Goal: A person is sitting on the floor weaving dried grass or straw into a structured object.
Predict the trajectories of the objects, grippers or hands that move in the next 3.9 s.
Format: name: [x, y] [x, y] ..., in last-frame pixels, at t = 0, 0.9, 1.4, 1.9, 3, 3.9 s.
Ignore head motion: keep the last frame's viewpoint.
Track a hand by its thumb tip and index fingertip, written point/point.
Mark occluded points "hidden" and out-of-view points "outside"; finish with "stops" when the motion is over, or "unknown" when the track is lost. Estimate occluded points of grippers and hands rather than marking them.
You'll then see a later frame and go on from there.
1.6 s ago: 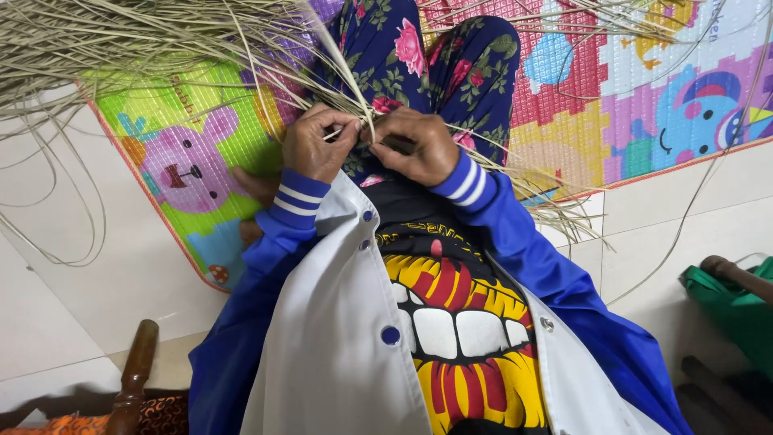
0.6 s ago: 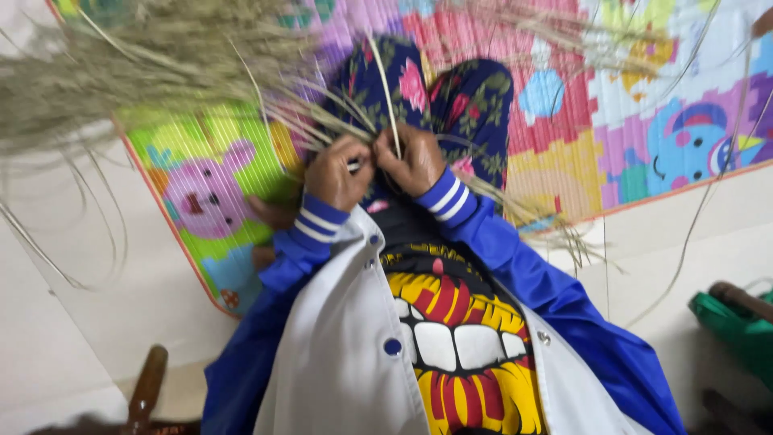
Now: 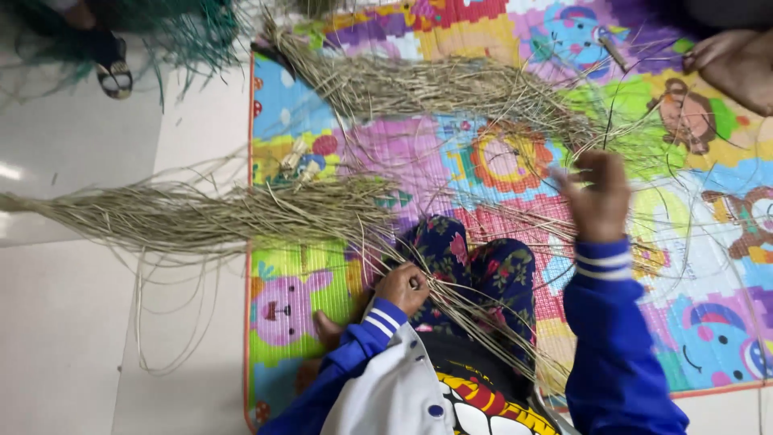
partly woven straw bunch: [428, 283] [425, 249] [421, 252] [424, 225] [422, 242] [424, 243]
left hand: [421, 284]/[418, 291] [414, 249]/[412, 254] [409, 247]/[403, 255] [410, 222]/[405, 226] [418, 244]/[417, 244] [417, 244]/[416, 246]
right hand: [552, 173]/[584, 162] [420, 275]/[449, 245] [440, 276]/[449, 268] [529, 286]/[529, 262] [430, 234]/[438, 238] [435, 244]/[439, 249]

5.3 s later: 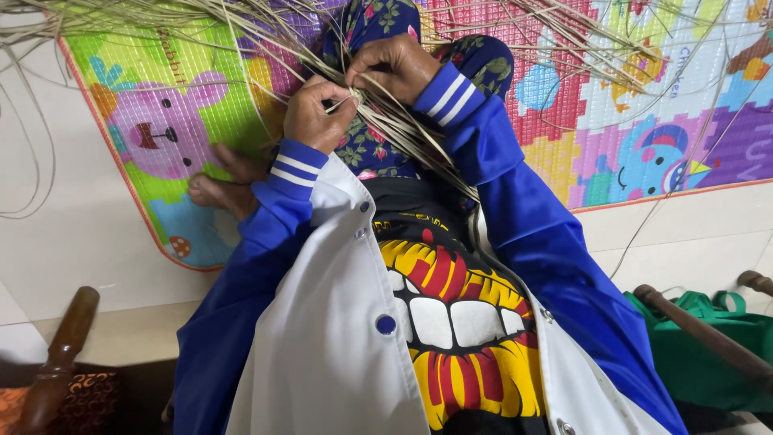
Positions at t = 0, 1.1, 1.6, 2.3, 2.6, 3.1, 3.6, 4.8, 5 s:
left hand: [357, 101]/[348, 105] [352, 104]/[344, 111] [350, 105]/[347, 100] [356, 94]/[354, 99] [350, 89]/[348, 92] [351, 88]/[343, 107] [336, 114]/[344, 100] [339, 115]/[333, 112] [338, 108]/[336, 107]
right hand: [355, 83]/[350, 83] [360, 96]/[360, 103] [362, 114]/[358, 103] [363, 117]/[360, 101] [361, 117]/[358, 115] [377, 120]/[377, 121] [360, 111]/[350, 95] [356, 108]/[353, 102] [356, 109]/[355, 103]

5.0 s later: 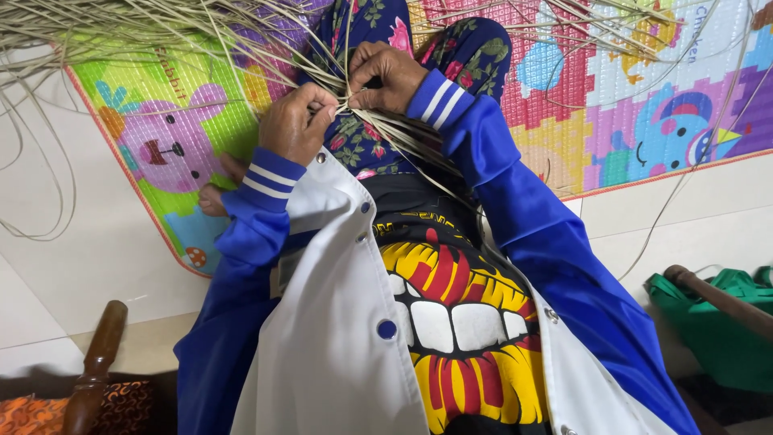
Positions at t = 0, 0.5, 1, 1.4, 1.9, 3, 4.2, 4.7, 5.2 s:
partly woven straw bunch: [344, 101] [342, 102] [344, 103] [345, 101] [346, 99] [351, 95] [359, 114] [376, 111] [382, 107]
left hand: [331, 109]/[329, 109] [334, 111]/[334, 115] [338, 114]/[333, 120] [336, 112]/[335, 117] [340, 110]/[333, 114] [342, 100]/[339, 101] [354, 116]/[346, 117] [353, 113]/[329, 106] [223, 219]/[204, 223]
right hand: [350, 108]/[349, 102] [348, 108]/[344, 100] [350, 107]/[345, 99] [350, 107]/[345, 98] [350, 110]/[345, 97] [349, 121]/[364, 108] [391, 152]/[410, 91] [401, 152]/[416, 135] [398, 149]/[411, 138]

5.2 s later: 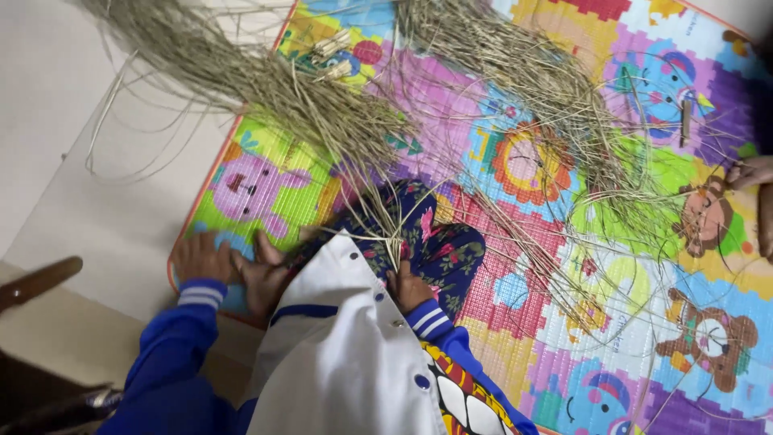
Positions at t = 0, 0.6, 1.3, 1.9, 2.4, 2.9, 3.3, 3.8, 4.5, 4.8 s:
partly woven straw bunch: [394, 243] [386, 243] [399, 253] [387, 215] [390, 193] [390, 188] [387, 191] [385, 189] [381, 206] [384, 202]
left hand: [230, 240]/[215, 233] [272, 200]/[255, 193] [397, 186]/[384, 186] unknown
right hand: [388, 274]/[400, 274] [380, 279]/[392, 279] [394, 281]/[407, 281] [393, 256]/[399, 247] [405, 242]/[414, 225] [381, 224]/[408, 205] [388, 209]/[396, 207] [394, 202]/[397, 200] [441, 164]/[441, 163] [416, 135]/[421, 138]

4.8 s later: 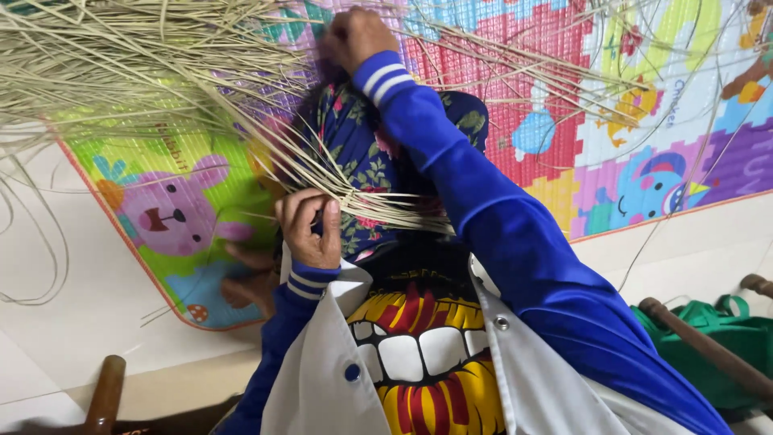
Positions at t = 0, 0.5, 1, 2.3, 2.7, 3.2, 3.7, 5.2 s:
partly woven straw bunch: [347, 199] [352, 224] stops
single straw strand: [316, 34] [404, 153] [439, 151] [420, 226] outside [62, 360] [338, 258] [323, 195]
left hand: [335, 204]/[330, 202] [381, 182]/[384, 173] [392, 201]/[407, 189] [412, 236]/[414, 237] outside [119, 398]/[133, 377] [308, 254]/[301, 249] [274, 194]/[278, 192]
right hand: [326, 40]/[336, 40] [394, 194]/[392, 185] [448, 152]/[443, 144] [433, 208]/[414, 200] [569, 56]/[560, 55] [484, 164]/[485, 138] [360, 283]/[353, 274] [365, 218]/[366, 215]

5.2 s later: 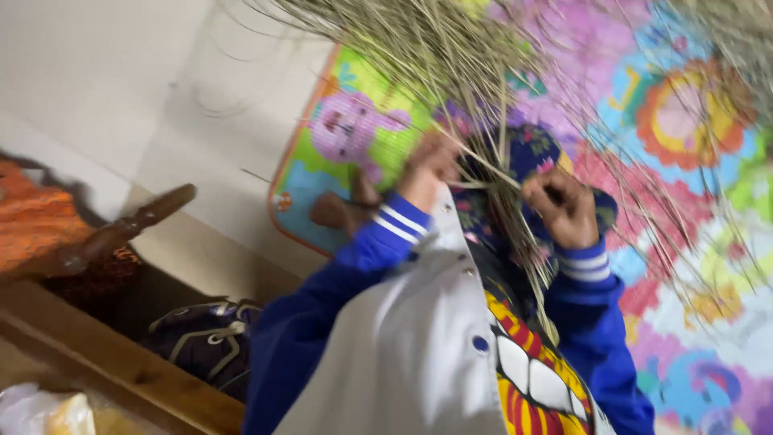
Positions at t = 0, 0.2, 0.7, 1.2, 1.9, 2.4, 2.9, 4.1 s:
left hand: [441, 149]/[444, 150] [322, 106]/[320, 103] [478, 181]/[478, 169] [490, 183]/[490, 182] stops
right hand: [524, 193]/[525, 192] [541, 190]/[542, 188] [520, 190]/[522, 189] [512, 185]/[515, 187] [515, 182]/[518, 181] [503, 199]/[511, 198] [502, 197]/[508, 199] [512, 179]/[508, 184]

